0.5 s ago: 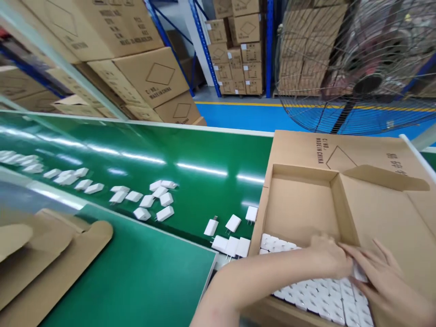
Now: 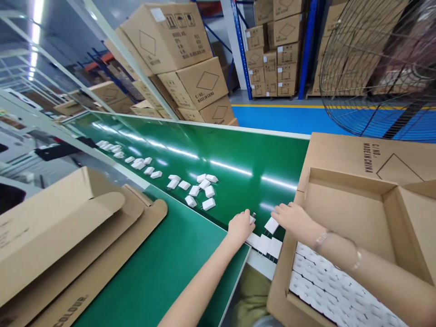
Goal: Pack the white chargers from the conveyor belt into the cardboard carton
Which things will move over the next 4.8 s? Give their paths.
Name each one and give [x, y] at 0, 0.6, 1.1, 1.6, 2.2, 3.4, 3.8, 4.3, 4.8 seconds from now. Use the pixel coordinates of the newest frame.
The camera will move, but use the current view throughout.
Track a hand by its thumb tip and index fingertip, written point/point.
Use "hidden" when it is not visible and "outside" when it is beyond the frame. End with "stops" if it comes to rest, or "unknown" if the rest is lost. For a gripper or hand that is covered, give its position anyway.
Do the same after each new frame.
pair of white chargers: [251, 219] [247, 233] [255, 224] [262, 216] [302, 279] hidden hidden hidden hidden
pair of white chargers: [272, 224] [262, 241] [284, 210] [310, 240] [343, 287] [327, 246] hidden hidden hidden
pair of white chargers: hidden hidden hidden hidden hidden hidden hidden [254, 222] [224, 257]
pair of white chargers: hidden hidden hidden hidden hidden hidden [270, 249] [266, 245] [283, 252]
left hand: [248, 222]/[248, 217] [244, 230]/[254, 226] [250, 253]/[257, 233] [257, 223]/[262, 215] [315, 296]/[324, 267] [314, 228]/[323, 229] [265, 249]/[264, 240] [252, 231]/[251, 221] [230, 266]/[232, 244]
right hand: [285, 219]/[280, 218] [265, 230]/[265, 230] [281, 215]/[277, 210] [312, 237]/[309, 236] [341, 271]/[329, 266] [332, 243]/[321, 242] [279, 246]/[273, 248] [267, 233]/[268, 234] [249, 217]/[249, 220]

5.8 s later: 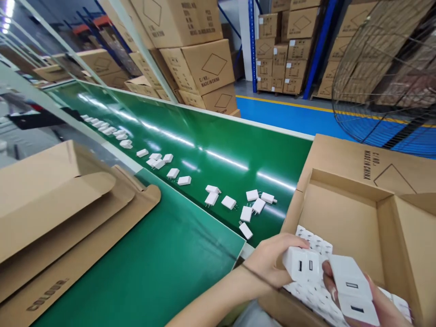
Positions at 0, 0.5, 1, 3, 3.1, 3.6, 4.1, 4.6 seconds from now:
pair of white chargers: [302, 264] [375, 261] hidden hidden hidden hidden hidden hidden
pair of white chargers: [353, 289] [391, 267] hidden hidden hidden hidden hidden hidden
white USB charger: [246, 231] [259, 241] [267, 247] hidden hidden hidden hidden hidden
left hand: [306, 278]/[313, 253] [364, 269]/[365, 260] [262, 240]/[271, 238] [408, 272]/[388, 268] [399, 263]/[391, 265] [348, 279]/[360, 290] [331, 283]/[342, 286] [298, 266]/[307, 272]
right hand: [354, 276]/[329, 272] [377, 268]/[375, 258] [333, 224]/[327, 225] outside/[423, 276] outside/[422, 278] [379, 279]/[362, 278] [369, 285]/[349, 282] [326, 264]/[312, 265]

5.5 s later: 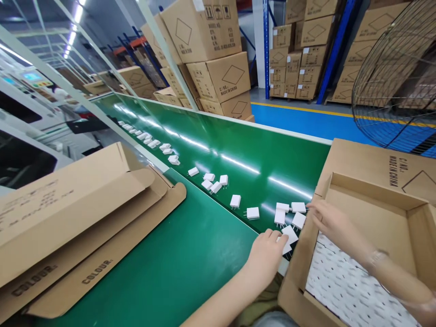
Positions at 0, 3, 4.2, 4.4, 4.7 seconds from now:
pair of white chargers: hidden hidden [295, 226] [294, 230] [305, 235]
left hand: [281, 248]/[289, 244] [344, 237]/[352, 236] [287, 236]/[287, 226] [275, 220]/[277, 217] [262, 207]/[262, 201]
right hand: [312, 216]/[307, 213] [359, 240]/[354, 233] [293, 217]/[293, 218] [283, 224]/[285, 221] [284, 229]/[285, 227]

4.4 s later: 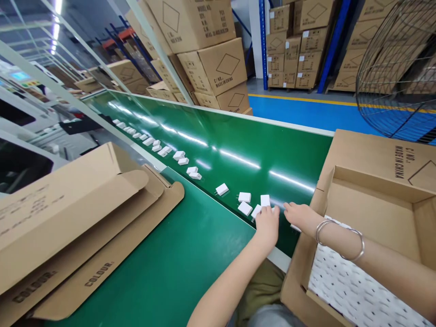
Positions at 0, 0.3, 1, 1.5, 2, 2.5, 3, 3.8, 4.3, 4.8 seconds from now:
pair of white chargers: hidden hidden [310, 246] [352, 276] [387, 246] [397, 257] hidden hidden hidden hidden
pair of white chargers: [296, 227] [308, 232] [358, 255] [395, 289] [422, 252] [407, 259] hidden hidden hidden hidden
pair of white chargers: hidden hidden [250, 213] [250, 213] [250, 213] [250, 213] [250, 213] [271, 221] [262, 211] [257, 222]
pair of white chargers: hidden hidden [289, 195] [289, 195] [289, 195] [289, 195] [289, 195] [301, 209] [289, 221] [297, 216]
left hand: [276, 218]/[278, 213] [263, 204]/[262, 197] [317, 261]/[315, 237] [361, 291]/[370, 269] [385, 263]/[383, 227] [398, 269]/[388, 254] [417, 270]/[396, 258] [274, 231]/[273, 223] [263, 216]/[259, 211] [263, 229]/[261, 222]
right hand: [285, 221]/[286, 218] [285, 226]/[286, 223] [357, 243]/[337, 246] [396, 276]/[370, 266] [419, 262]/[419, 246] [399, 259]/[392, 252] unknown

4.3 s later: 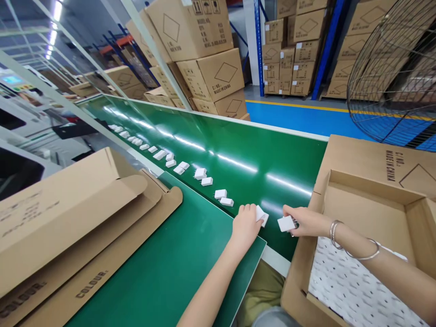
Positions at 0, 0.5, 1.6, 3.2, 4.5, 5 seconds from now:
pair of white chargers: [261, 215] [257, 225] [301, 259] hidden hidden hidden
pair of white chargers: [287, 223] [295, 219] [343, 242] hidden hidden hidden
pair of white chargers: hidden hidden hidden hidden [275, 224] [283, 237]
pair of white chargers: hidden hidden hidden hidden [253, 201] [243, 205]
left hand: [261, 220]/[258, 215] [262, 233]/[260, 226] [310, 273]/[311, 246] [361, 226]/[352, 220] [279, 230]/[278, 220] [288, 230]/[293, 227]
right hand: [294, 230]/[287, 222] [306, 212]/[294, 212] [345, 229]/[339, 240] [419, 269]/[408, 269] [254, 203]/[256, 198] [241, 208]/[243, 202]

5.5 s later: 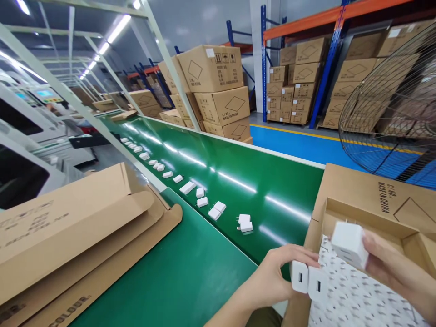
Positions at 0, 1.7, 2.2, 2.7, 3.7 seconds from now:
pair of white chargers: [349, 243] [387, 269] hidden hidden hidden
pair of white chargers: [245, 220] [245, 220] [267, 249] [273, 238] [244, 245]
right hand: [355, 235]/[335, 236] [383, 272]/[379, 264] [362, 247]/[356, 247] [278, 261]/[279, 256] unknown

